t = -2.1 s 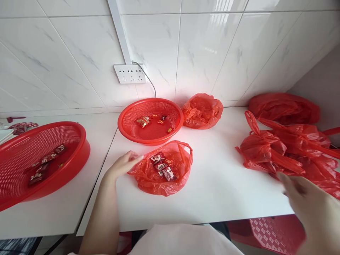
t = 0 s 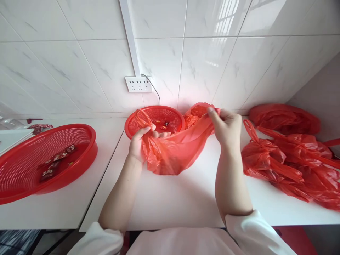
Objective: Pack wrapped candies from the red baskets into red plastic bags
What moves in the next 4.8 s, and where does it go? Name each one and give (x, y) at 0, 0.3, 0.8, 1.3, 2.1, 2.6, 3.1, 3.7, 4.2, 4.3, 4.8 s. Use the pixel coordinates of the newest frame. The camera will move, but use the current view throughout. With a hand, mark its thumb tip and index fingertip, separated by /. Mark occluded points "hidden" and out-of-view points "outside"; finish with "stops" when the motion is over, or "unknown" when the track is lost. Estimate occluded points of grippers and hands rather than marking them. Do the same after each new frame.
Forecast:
red plastic bag: (173, 152) (160, 162) (157, 165) (168, 162) (162, 168) (162, 162) (166, 150) (171, 161) (221, 144) (258, 133) (284, 148)
left hand: (152, 127)/(151, 133) (173, 152)/(174, 143) (163, 135)/(169, 148) (169, 148)/(171, 154) (158, 132)/(165, 132) (153, 127)/(162, 130) (135, 129)/(143, 136) (152, 137)/(152, 133) (143, 140)/(141, 136) (140, 139)/(137, 136) (142, 141)/(140, 137)
right hand: (210, 109)/(214, 123) (173, 142)/(171, 141) (179, 137)/(176, 138) (174, 132)/(165, 136) (165, 155)/(168, 155) (167, 148)/(167, 144) (199, 131)/(198, 132) (171, 157)/(171, 141) (240, 146)/(227, 130) (275, 142)/(269, 124) (232, 127)/(227, 123)

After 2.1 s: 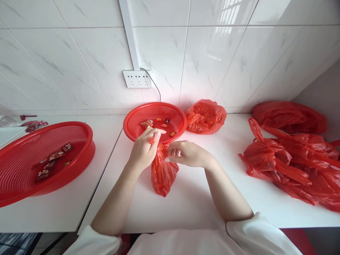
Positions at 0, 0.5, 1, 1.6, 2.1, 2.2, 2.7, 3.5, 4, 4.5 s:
red plastic bag: (164, 172) (164, 165) (168, 153) (174, 164) (228, 146) (268, 134) (293, 150) stops
red plastic bag: hidden hidden hidden hidden hidden hidden hidden (203, 109) (179, 133) (179, 149)
left hand: (159, 133)/(168, 133) (154, 128)/(164, 130) (135, 130)/(143, 136) (153, 138)/(152, 133) (143, 141)/(141, 136) (140, 140)/(137, 136) (142, 142)/(140, 137) (146, 143)/(147, 136) (162, 133)/(163, 125) (158, 139)/(149, 146)
right hand: (168, 158)/(171, 158) (169, 150)/(169, 145) (205, 133)/(204, 133) (173, 159)/(173, 142) (247, 148)/(234, 130) (287, 144)/(281, 124) (239, 127)/(233, 122) (215, 113)/(211, 105) (194, 123)/(194, 117) (200, 142)/(193, 139)

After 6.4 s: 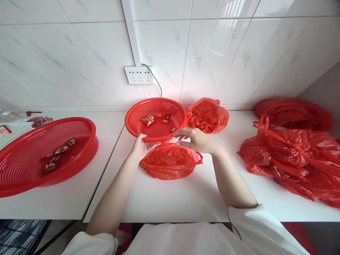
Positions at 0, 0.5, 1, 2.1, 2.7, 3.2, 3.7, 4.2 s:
red perforated basket: (156, 120) (147, 102) (157, 104) (152, 103) (168, 104) (165, 104) (153, 102) (158, 103)
dark wrapped candy: (167, 117) (167, 117) (167, 117) (167, 117) (176, 138) (178, 140) (178, 143) (166, 163)
left hand: (148, 135)/(154, 137) (151, 144)/(153, 142) (156, 146)/(161, 141) (154, 145)/(156, 140) (157, 149)/(159, 149) (155, 148)/(158, 147) (151, 144)/(153, 138) (155, 145)/(157, 142)
right hand: (180, 143)/(173, 137) (185, 135)/(180, 133) (168, 153)/(162, 136) (169, 152)/(167, 154) (178, 140)/(172, 137) (179, 146)/(173, 139) (178, 143)/(175, 136) (170, 145)/(168, 136)

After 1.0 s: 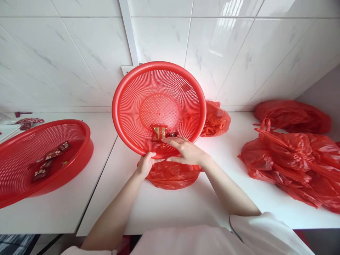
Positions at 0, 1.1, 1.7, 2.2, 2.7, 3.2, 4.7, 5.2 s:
red perforated basket: (159, 110) (154, 108) (172, 109) (169, 109) (154, 107) (160, 108) (179, 117) (167, 112)
gold and red snack packet: (159, 133) (159, 133) (159, 133) (159, 133) (159, 133) (159, 133) (169, 146) (180, 135)
dark wrapped candy: (174, 135) (174, 135) (176, 142) (178, 145) (179, 149) (165, 171) stops
left hand: (156, 152)/(161, 146) (153, 150)/(156, 145) (157, 155)/(158, 154) (155, 153)/(157, 152) (151, 149)/(152, 142) (154, 151)/(157, 147) (162, 156)/(164, 155) (157, 153)/(158, 151)
right hand: (169, 159)/(163, 141) (170, 159)/(168, 160) (179, 144)/(172, 141) (180, 151)/(173, 144) (179, 149)/(176, 141) (171, 150)/(168, 140) (174, 145)/(166, 139) (177, 137)/(174, 133)

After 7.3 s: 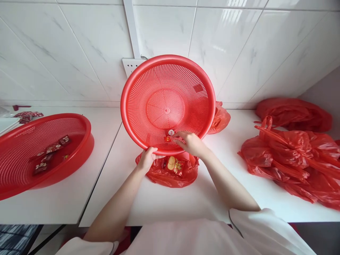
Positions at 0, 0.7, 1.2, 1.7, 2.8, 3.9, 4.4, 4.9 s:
red perforated basket: (40, 154) (40, 154) (40, 154) (40, 154) (40, 154) (127, 119) hidden hidden
red perforated basket: (168, 106) (167, 106) (170, 107) (164, 104) (153, 91) (180, 65) (31, 178) (13, 179)
red candy with white label: (171, 132) (171, 132) (170, 134) (168, 143) (162, 158) stops
small red and gold candy: (168, 139) (171, 151) (157, 163) hidden hidden hidden hidden hidden
left hand: (158, 147)/(161, 143) (157, 147)/(160, 141) (159, 148)/(163, 147) (155, 146)/(158, 142) (137, 141)/(146, 133) (130, 140)/(118, 136) unknown
right hand: (175, 142)/(171, 136) (171, 146)/(165, 143) (171, 142)/(169, 134) (170, 144)/(166, 143) (181, 133)/(184, 126) (200, 123)/(206, 115) (149, 162)/(149, 149) (85, 176)/(87, 162)

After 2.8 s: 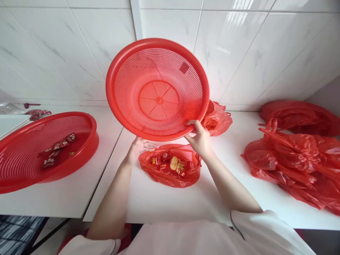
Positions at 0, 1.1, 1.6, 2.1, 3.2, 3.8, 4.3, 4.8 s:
red perforated basket: (45, 151) (132, 118) hidden hidden (152, 116) stops
red perforated basket: (158, 91) (185, 66) (54, 163) (29, 170) (44, 134) stops
red plastic bag: (171, 166) (171, 166) (171, 166) (171, 166) (171, 166) (172, 168) (179, 163) (187, 148)
left hand: (141, 139)/(150, 132) (134, 138)/(122, 134) unknown
right hand: (184, 133)/(187, 126) (203, 123)/(209, 115) (153, 159)/(153, 146) (91, 171)/(92, 158) (108, 178)/(94, 169) (199, 165)/(198, 159) (213, 146)/(212, 145) (222, 114)/(220, 105)

